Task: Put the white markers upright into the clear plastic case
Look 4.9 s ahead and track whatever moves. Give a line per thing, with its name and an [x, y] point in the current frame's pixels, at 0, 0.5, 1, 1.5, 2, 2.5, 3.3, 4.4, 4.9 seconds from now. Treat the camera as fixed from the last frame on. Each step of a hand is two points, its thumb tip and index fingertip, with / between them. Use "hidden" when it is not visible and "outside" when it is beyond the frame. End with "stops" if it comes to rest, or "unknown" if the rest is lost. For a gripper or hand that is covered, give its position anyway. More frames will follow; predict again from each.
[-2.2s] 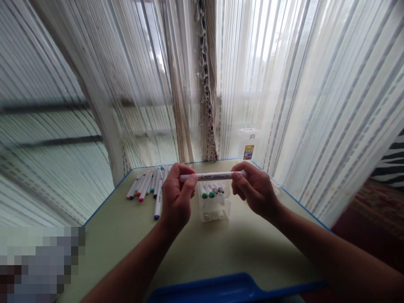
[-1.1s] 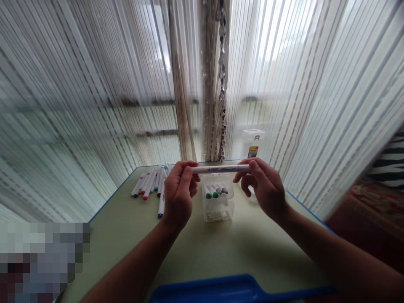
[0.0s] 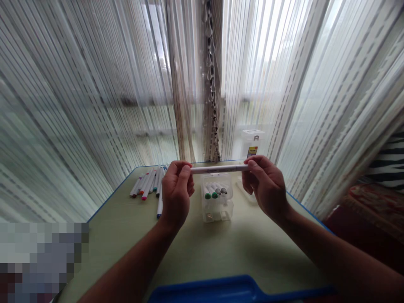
left hand: [190, 165]/[190, 171] [190, 167]/[190, 170] [195, 165]/[196, 166] [193, 162]/[194, 165] [189, 164]/[194, 161] [201, 168]/[195, 168] [198, 168]/[195, 173] [203, 171]/[196, 171] [202, 174]/[201, 172]
right hand: [248, 161]/[248, 165] [247, 161]/[248, 166] [251, 157]/[246, 164] [247, 164]/[242, 161] [251, 160]/[242, 161] [243, 163]/[243, 164] [237, 168]/[243, 172] [235, 169]/[237, 167] [235, 170]/[236, 169]

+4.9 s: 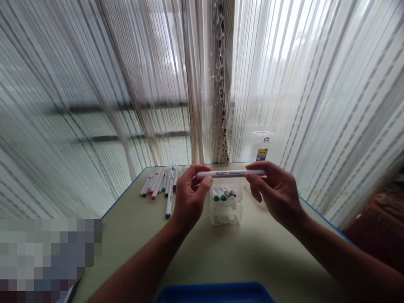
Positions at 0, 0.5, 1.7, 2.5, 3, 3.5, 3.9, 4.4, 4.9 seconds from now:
left hand: [211, 176]/[211, 175] [212, 174]/[212, 175] [201, 170]/[209, 167] [200, 170]/[207, 164] [200, 171]/[208, 165] [200, 171]/[207, 165] [201, 170]/[208, 166] [209, 172]/[208, 169] [214, 172]/[209, 173]
right hand: [246, 174]/[247, 172] [247, 173]/[247, 172] [255, 168]/[248, 169] [260, 176]/[247, 167] [260, 169]/[249, 168] [253, 172]/[249, 169] [265, 166]/[249, 164] [265, 163]/[253, 169] [248, 174]/[248, 172]

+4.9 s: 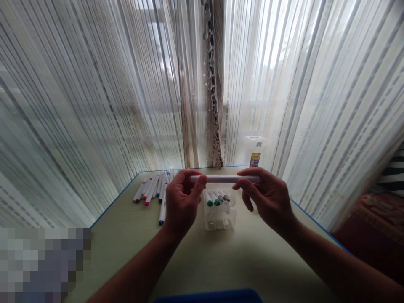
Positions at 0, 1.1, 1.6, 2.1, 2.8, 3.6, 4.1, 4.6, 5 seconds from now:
left hand: [207, 177]/[202, 179] [209, 178]/[206, 180] [201, 176]/[204, 175] [194, 174]/[201, 171] [193, 175]/[199, 170] [196, 172]/[199, 169] [207, 177]/[200, 173] [204, 174]/[202, 174] [196, 172]/[201, 169]
right hand: [240, 180]/[240, 177] [241, 176]/[239, 179] [244, 173]/[241, 175] [246, 169]/[240, 170] [253, 168]/[240, 166] [249, 174]/[240, 167] [243, 175]/[240, 172] [243, 173]/[239, 172] [253, 167]/[240, 166]

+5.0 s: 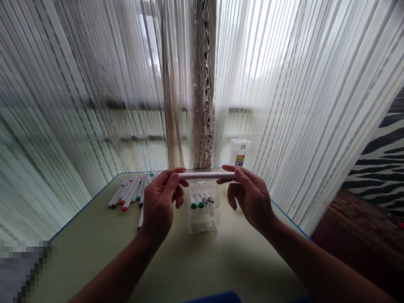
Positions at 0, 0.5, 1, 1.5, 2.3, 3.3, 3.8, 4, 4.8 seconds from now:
white marker with pink ends: [207, 176] [209, 175] [209, 179] [208, 179] [207, 178] [203, 185] [203, 182] [205, 180] [203, 174]
left hand: [180, 174]/[185, 171] [186, 175]/[188, 173] [196, 179]/[189, 181] [192, 178]/[191, 179] [182, 173]/[190, 176] [194, 182]/[186, 187] [188, 182]/[186, 183] [188, 181]/[187, 180] [184, 176]/[184, 175]
right hand: [236, 169]/[224, 168] [239, 166]/[227, 171] [225, 175]/[226, 176] [225, 176]/[224, 177] [236, 167]/[227, 173] [231, 176]/[223, 180] [232, 172]/[223, 179] [233, 169]/[223, 176] [226, 168]/[223, 173]

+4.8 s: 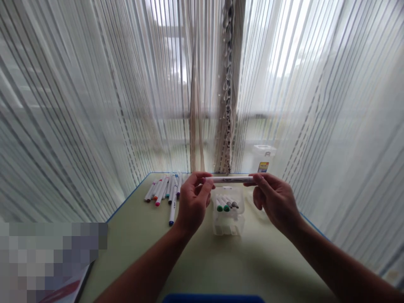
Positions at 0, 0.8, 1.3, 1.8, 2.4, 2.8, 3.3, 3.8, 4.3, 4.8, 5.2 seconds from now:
left hand: [214, 180]/[212, 179] [207, 178]/[207, 177] [209, 177]/[206, 173] [215, 181]/[207, 173] [216, 183]/[210, 174] [217, 183]/[210, 175] [218, 183]/[213, 176] [221, 188]/[220, 180] [226, 192]/[226, 183] [225, 190]/[224, 183] [219, 185]/[217, 178]
right hand: [254, 175]/[249, 180] [251, 181]/[247, 176] [252, 182]/[246, 171] [252, 182]/[246, 172] [252, 181]/[247, 172] [252, 181]/[247, 171] [252, 179]/[248, 174] [249, 180]/[247, 178] stops

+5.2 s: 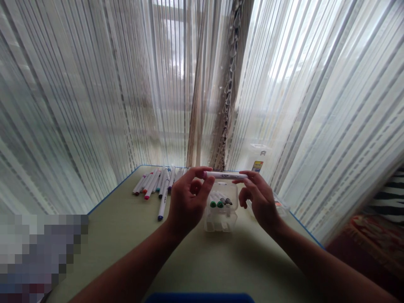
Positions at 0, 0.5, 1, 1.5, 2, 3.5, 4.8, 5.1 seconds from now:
left hand: [214, 179]/[213, 172] [205, 172]/[202, 171] [202, 171]/[196, 172] [202, 173]/[196, 175] [198, 172]/[195, 175] [220, 185]/[215, 180] [200, 172]/[198, 173] [200, 169]/[198, 173]
right hand: [244, 178]/[240, 175] [245, 178]/[242, 175] [244, 185]/[244, 175] [244, 188]/[245, 174] [243, 187]/[242, 178] [243, 176]/[240, 173] [247, 176]/[243, 182] [246, 176]/[243, 189]

